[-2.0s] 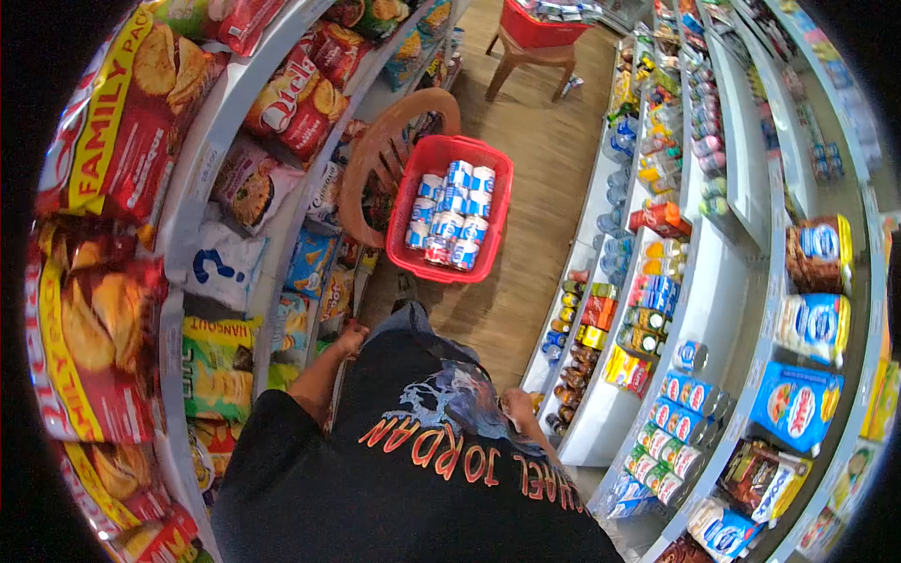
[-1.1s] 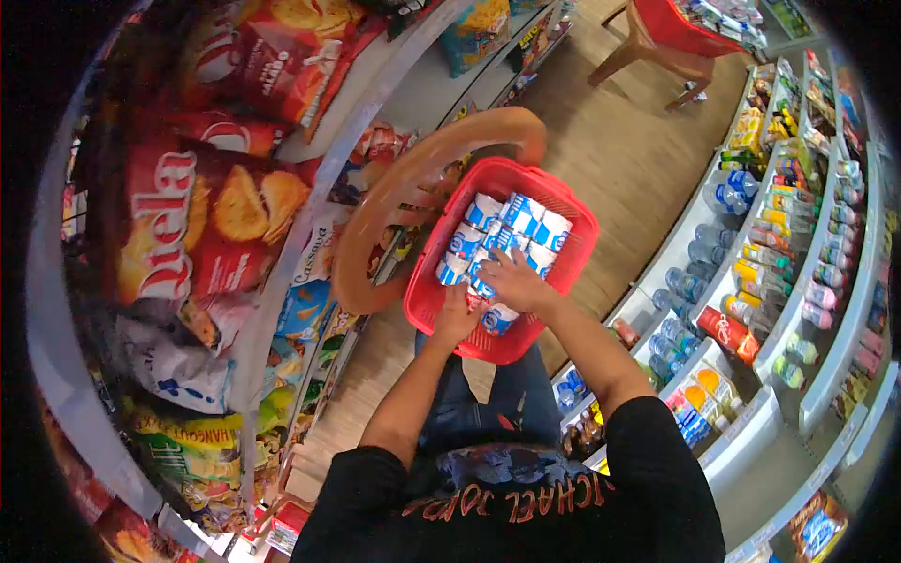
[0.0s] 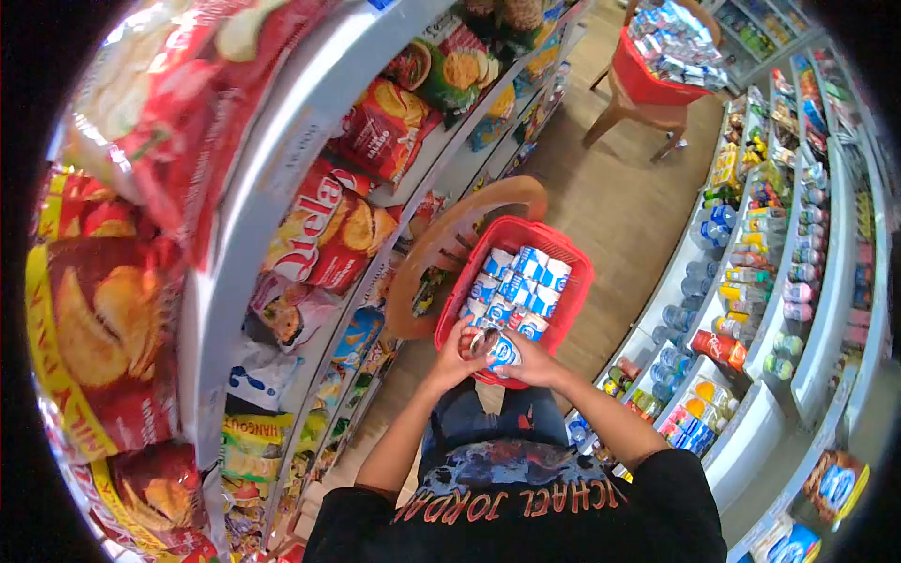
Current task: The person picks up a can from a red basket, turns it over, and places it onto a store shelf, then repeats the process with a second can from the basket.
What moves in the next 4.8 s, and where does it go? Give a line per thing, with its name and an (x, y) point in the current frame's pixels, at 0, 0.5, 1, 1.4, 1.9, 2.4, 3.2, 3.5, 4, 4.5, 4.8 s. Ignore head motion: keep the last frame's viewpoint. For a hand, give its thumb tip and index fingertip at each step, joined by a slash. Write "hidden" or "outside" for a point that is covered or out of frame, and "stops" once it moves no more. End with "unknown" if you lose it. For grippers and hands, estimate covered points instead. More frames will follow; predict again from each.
blue and white milk can: (498, 350) (479, 377) (493, 414) (521, 462) (562, 549) outside (722, 506) (716, 496) (706, 495) stops
left hand: (490, 356)/(473, 315) (422, 344)/(492, 328) (455, 380)/(525, 386) (524, 438)/(571, 450) (597, 546)/(604, 553) outside/(591, 562) (711, 520)/(737, 514) (709, 507)/(730, 505) (700, 503)/(719, 501) (711, 502)/(733, 495) (624, 413)/(624, 410)
right hand: (495, 370)/(498, 331) (459, 426)/(499, 367) (460, 456)/(523, 417) (483, 499)/(546, 477) outside outside (716, 514)/(737, 525) (713, 505)/(731, 516) (703, 504)/(718, 514) (704, 526)/(729, 533) (547, 517)/(550, 514)

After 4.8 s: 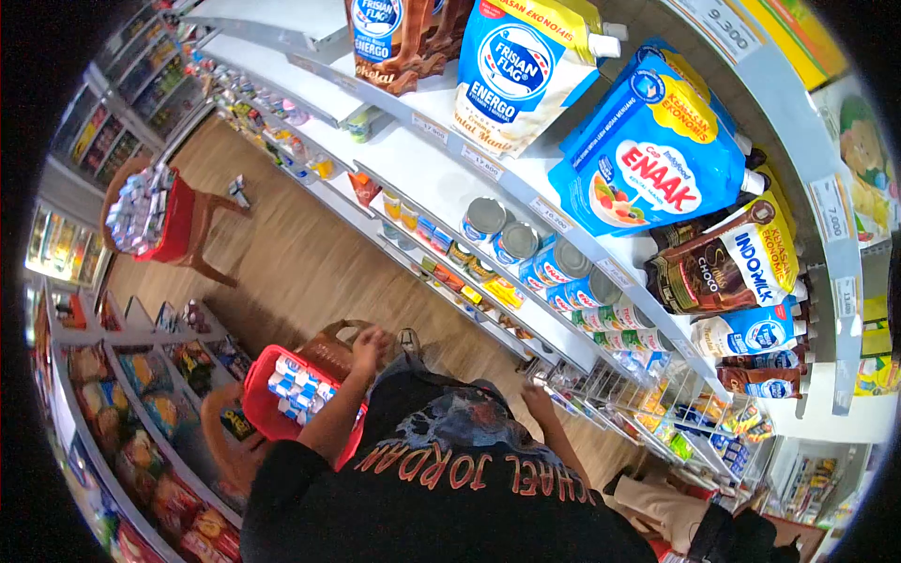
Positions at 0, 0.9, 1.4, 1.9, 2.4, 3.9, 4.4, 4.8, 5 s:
blue and white milk can: (347, 409) (347, 409) (347, 409) (347, 409) (349, 412) (333, 439) (289, 477) (289, 491) (316, 488)
left hand: (380, 328)/(381, 326) (425, 469)/(419, 465) (401, 492)/(402, 490) (347, 486)/(352, 480) (341, 430)/(330, 439) (297, 474)/(294, 461) (248, 524)/(239, 494) (236, 534)/(230, 505) (255, 524)/(255, 497)
right hand: (520, 393)/(521, 387) (530, 423)/(530, 422) (503, 401)/(507, 402) (381, 425)/(376, 416) (330, 416)/(323, 422) (329, 467)/(305, 450) (287, 523)/(257, 494) (295, 549)/(259, 517) (318, 550)/(286, 514)

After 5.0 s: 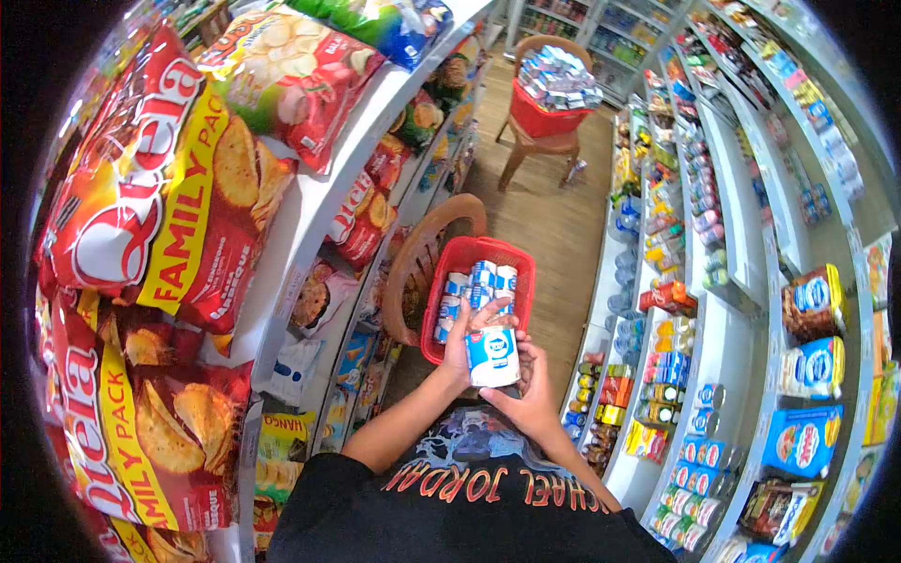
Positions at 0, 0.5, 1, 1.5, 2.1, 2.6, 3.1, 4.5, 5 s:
blue and white milk can: (493, 356) (568, 400) (631, 461) (659, 452) (730, 412) (721, 422) stops
left hand: (458, 294)/(509, 296) (587, 338)/(621, 348) (664, 423)/(656, 437) (676, 465)/(680, 441) (730, 418)/(753, 404) (726, 422)/(747, 415) (716, 421)/(740, 422) (578, 380)/(577, 375) (501, 441)/(492, 437)
right hand: (483, 388)/(516, 340) (563, 434)/(618, 383) (636, 487)/(672, 462) (661, 472)/(690, 456) (737, 416)/(750, 418) (733, 419)/(740, 426) (732, 423)/(740, 425) (547, 498)/(549, 497) (543, 518)/(540, 514)

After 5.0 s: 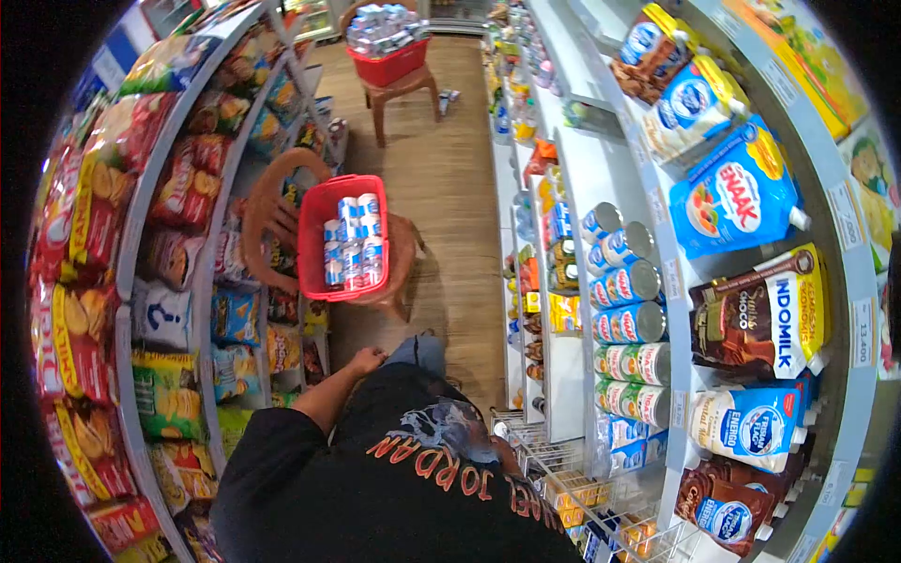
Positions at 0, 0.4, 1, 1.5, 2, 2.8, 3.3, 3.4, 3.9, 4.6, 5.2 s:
blue and white milk can: (372, 251) (372, 251) (372, 251) (372, 251) (374, 255) (363, 259) (314, 245) (297, 237) (279, 232) (322, 251) (458, 303)
left hand: (387, 350)/(383, 350) (349, 367)/(348, 370) (319, 315)/(323, 325) (348, 265)/(344, 269) (378, 256)/(357, 252) (352, 257)/(340, 250) (275, 234)/(282, 226) (249, 228)/(268, 216) (233, 212)/(253, 193) (274, 208)/(313, 195) (434, 250)/(478, 247)
right hand: (489, 434)/(486, 431) (493, 399)/(493, 401) (391, 291)/(392, 277) (369, 235)/(356, 233) (359, 240)/(355, 244) (363, 245)/(344, 238) (304, 244)/(296, 219) (287, 239)/(285, 209) (261, 241)/(272, 201) (296, 258)/(328, 220) (445, 320)/(488, 289)

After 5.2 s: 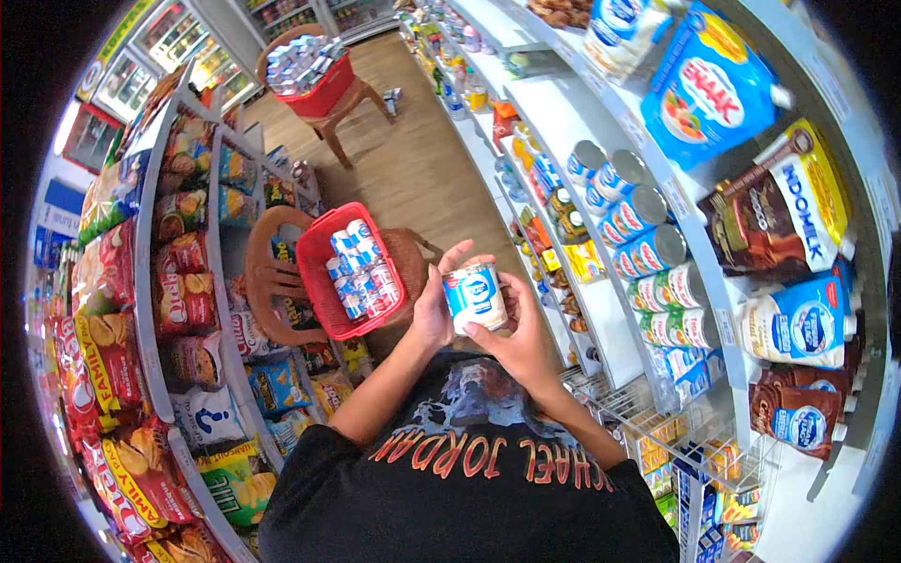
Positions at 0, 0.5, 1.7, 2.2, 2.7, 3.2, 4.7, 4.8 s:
blue and white milk can: (474, 298) (533, 300) (571, 122) (589, 134) (592, 143) stops
left hand: (428, 262)/(471, 239) (527, 271)/(539, 239) (566, 135)/(590, 107) (585, 143)/(613, 119) (581, 154)/(613, 135) (580, 159)/(609, 133) (409, 352)/(406, 354) (391, 365)/(388, 367)
right hand: (466, 324)/(497, 276) (525, 321)/(561, 282) (558, 120)/(601, 89) (582, 119)/(607, 107) (588, 125)/(611, 116) (584, 122)/(609, 113) (545, 372)/(544, 375) (537, 375)/(533, 377)

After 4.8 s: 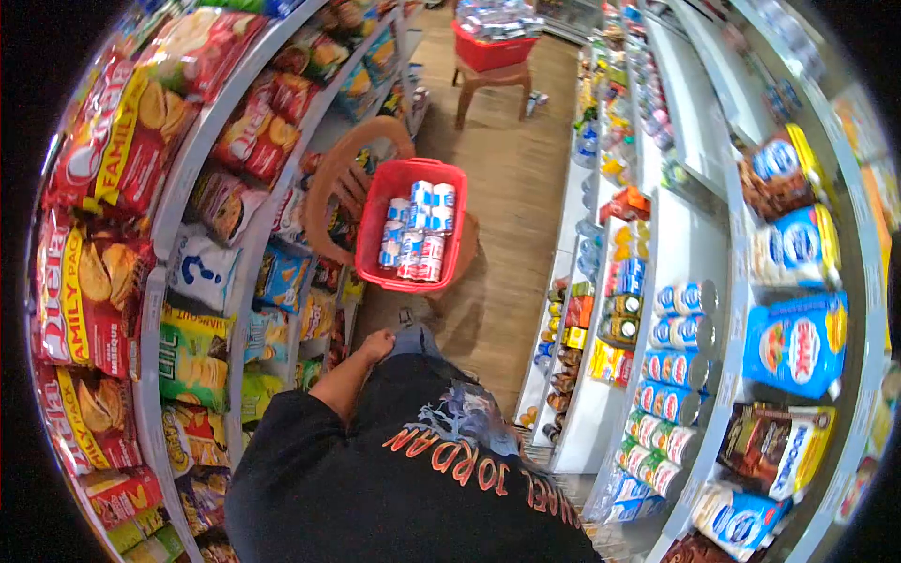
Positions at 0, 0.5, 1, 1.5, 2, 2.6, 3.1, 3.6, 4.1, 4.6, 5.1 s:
blue and white milk can: (417, 218) (417, 218) (417, 218) (413, 222) (418, 232) (415, 263) (370, 212) (365, 211) (392, 243) (473, 305) (535, 385)
left hand: (398, 335)/(391, 333) (360, 303)/(363, 314) (377, 265)/(381, 268) (418, 226)/(401, 226) (423, 221)/(403, 212) (389, 227)/(408, 254) (313, 176)/(362, 162) (323, 162)/(370, 163) (374, 181)/(414, 202) (460, 245)/(492, 264) (550, 403)/(558, 383)
right hand: (504, 422)/(499, 421) (494, 298)/(497, 296) (443, 241)/(435, 232) (415, 208)/(401, 206) (421, 216)/(409, 215) (412, 242)/(404, 235) (386, 174)/(356, 189) (372, 196)/(352, 195) (393, 243)/(384, 224) (481, 334)/(488, 298) (536, 423)/(562, 400)

